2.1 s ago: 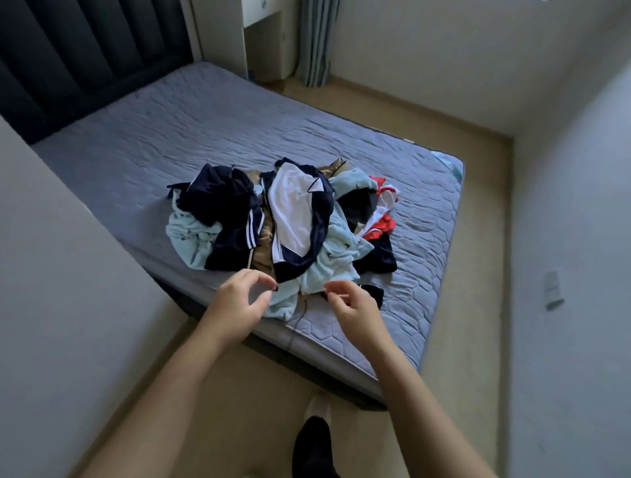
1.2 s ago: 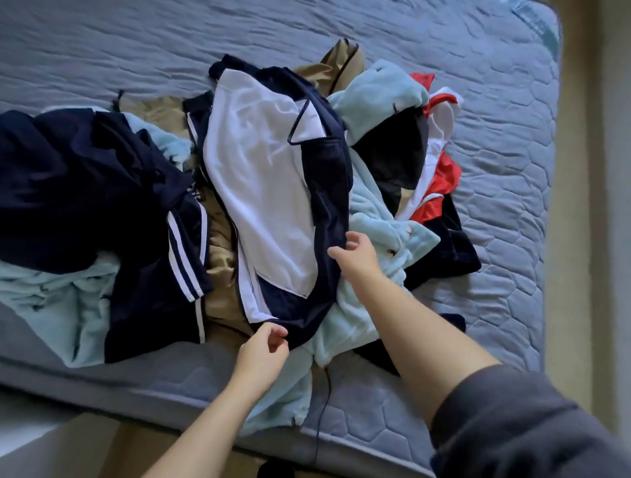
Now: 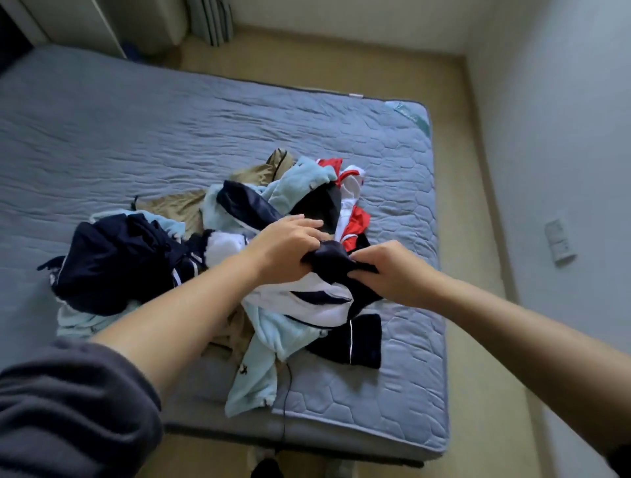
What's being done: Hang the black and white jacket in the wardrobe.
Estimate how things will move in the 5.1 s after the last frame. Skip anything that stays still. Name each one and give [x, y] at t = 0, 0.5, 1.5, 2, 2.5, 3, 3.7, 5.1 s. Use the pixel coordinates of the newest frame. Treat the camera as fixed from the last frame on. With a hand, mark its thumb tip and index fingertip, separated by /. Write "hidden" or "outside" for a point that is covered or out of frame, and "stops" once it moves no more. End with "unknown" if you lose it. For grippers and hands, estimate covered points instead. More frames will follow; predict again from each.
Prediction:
black and white zip jacket: [301, 276] [321, 253] [347, 193] [353, 230] [320, 292] [312, 287] [313, 292] [317, 299]
right hand: [352, 273]/[362, 280] [555, 183]/[549, 188] unknown

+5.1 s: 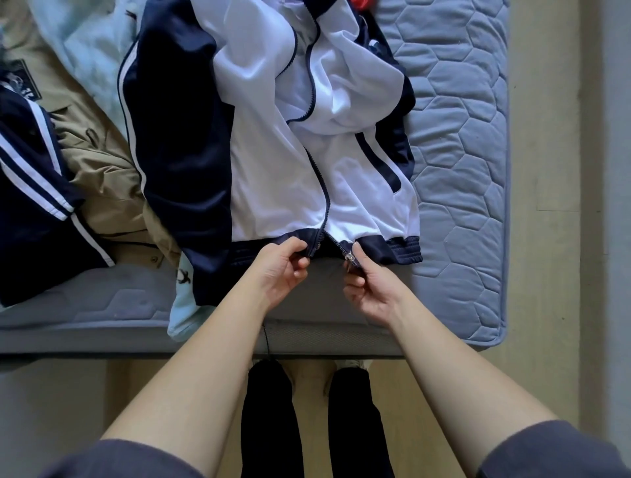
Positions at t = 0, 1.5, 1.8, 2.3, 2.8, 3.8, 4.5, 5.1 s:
black and white zip jacket: [281, 138] [279, 148] [279, 148] [279, 149] [276, 151] [273, 154] [268, 147] [269, 130]
left hand: [308, 247]/[297, 245] [304, 260]/[299, 258] [313, 257]/[308, 255] [313, 255]/[310, 252] [314, 252]/[312, 253] [310, 271]/[307, 274] [288, 282]/[269, 291] [296, 276]/[282, 285]
right hand: [348, 244]/[348, 257] [335, 261]/[331, 266] [334, 263]/[330, 268] [334, 261]/[333, 264] [333, 263]/[330, 266] [326, 280]/[315, 284] [325, 219]/[311, 222] [323, 152]/[308, 154]

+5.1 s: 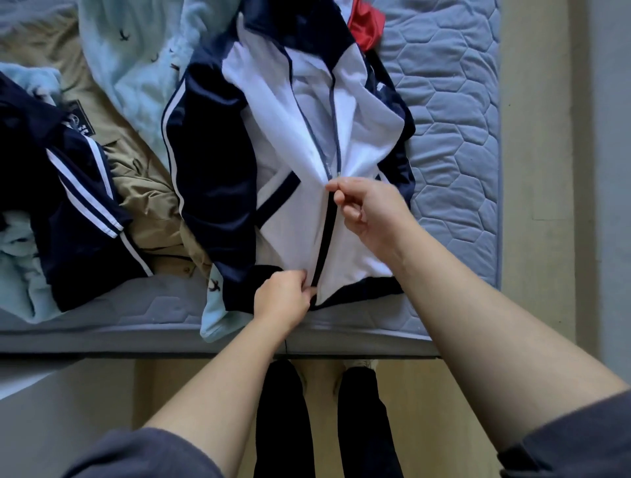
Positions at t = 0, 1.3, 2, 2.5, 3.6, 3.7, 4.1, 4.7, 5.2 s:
black and white zip jacket: [294, 168] [302, 188] [333, 237] [334, 193] hidden hidden hidden hidden hidden
left hand: [313, 285]/[302, 293] [330, 255]/[318, 266] [409, 84]/[371, 129] outside unknown
right hand: [339, 185]/[327, 188] [364, 157]/[350, 160] [373, 215]/[357, 227] [384, 251]/[359, 266] unknown

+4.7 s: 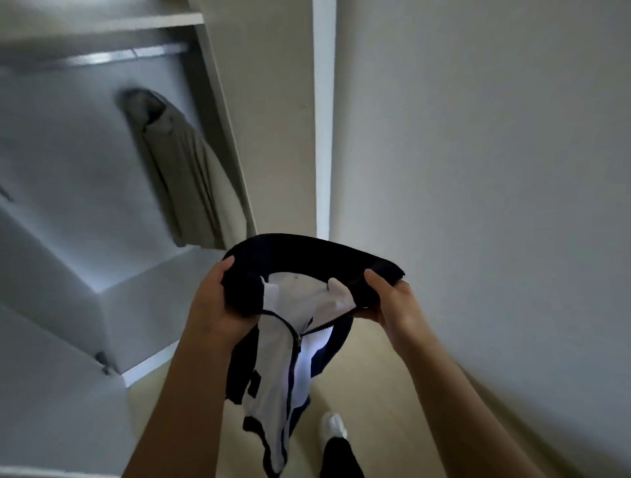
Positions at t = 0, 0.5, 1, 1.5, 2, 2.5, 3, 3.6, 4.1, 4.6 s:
black and white zip jacket: [291, 335] [170, 263] [64, 243] outside outside outside outside outside outside [31, 240]
white wire hanger: hidden outside outside outside outside outside outside outside outside [30, 128]
left hand: [244, 259]/[261, 257] [83, 221]/[101, 215] outside/[7, 192] outside outside outside outside outside outside outside/[1, 202]
right hand: [366, 273]/[352, 274] [214, 217]/[215, 220] [98, 187]/[104, 185] [4, 172]/[7, 177] outside outside outside outside outside [52, 155]/[37, 155]

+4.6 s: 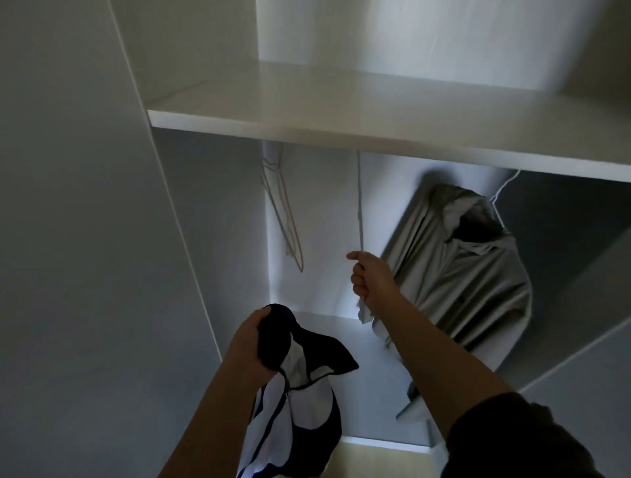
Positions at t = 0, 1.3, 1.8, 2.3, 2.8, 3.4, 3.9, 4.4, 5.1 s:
black and white zip jacket: [294, 394] outside outside outside outside outside [460, 400] [420, 312] [424, 258]
white wire hanger: [361, 227] outside outside outside outside outside [474, 300] [437, 242] [447, 188]
left hand: [273, 309]/[293, 315] [532, 472]/outside [470, 384]/[456, 400] [598, 416]/[521, 408] outside outside [432, 362]/[429, 377] [399, 294]/[394, 287] [407, 243]/[405, 249]
right hand: [359, 262]/[348, 259] outside outside outside outside outside [466, 290]/[465, 311] [434, 240]/[431, 247] [448, 183]/[441, 190]

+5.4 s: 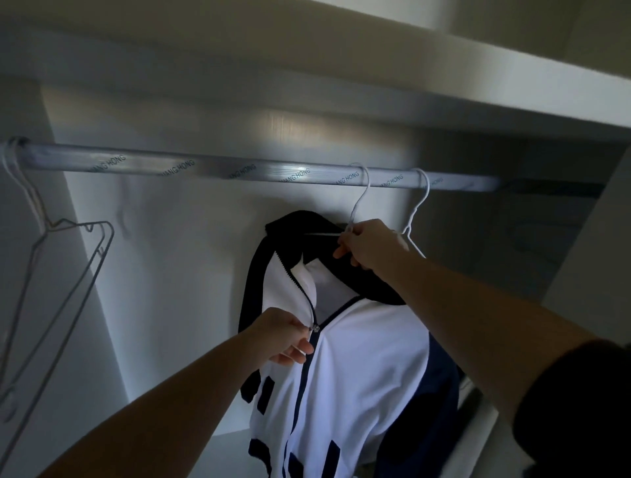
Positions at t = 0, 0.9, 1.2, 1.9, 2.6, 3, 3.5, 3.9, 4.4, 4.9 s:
black and white zip jacket: [340, 350] [334, 367] [340, 373] [341, 360] [359, 345] [355, 361] [352, 368] [371, 367] [356, 361] [355, 358]
left hand: [305, 327]/[308, 336] [297, 350]/[294, 357] [322, 355]/[309, 356] [304, 369]/[299, 370] [372, 252]/[367, 248] [366, 257]/[360, 257] [364, 261]/[358, 263] [370, 254]/[358, 257] [366, 240]/[361, 250] [364, 245]/[360, 267]
right hand: [346, 233]/[339, 243] [308, 330]/[308, 332] [323, 315]/[325, 326] [369, 266]/[368, 244] [413, 324]/[421, 345] [407, 382]/[393, 383] [408, 397]/[409, 403] [447, 376]/[448, 391] [414, 335]/[411, 335] [396, 308]/[399, 301]

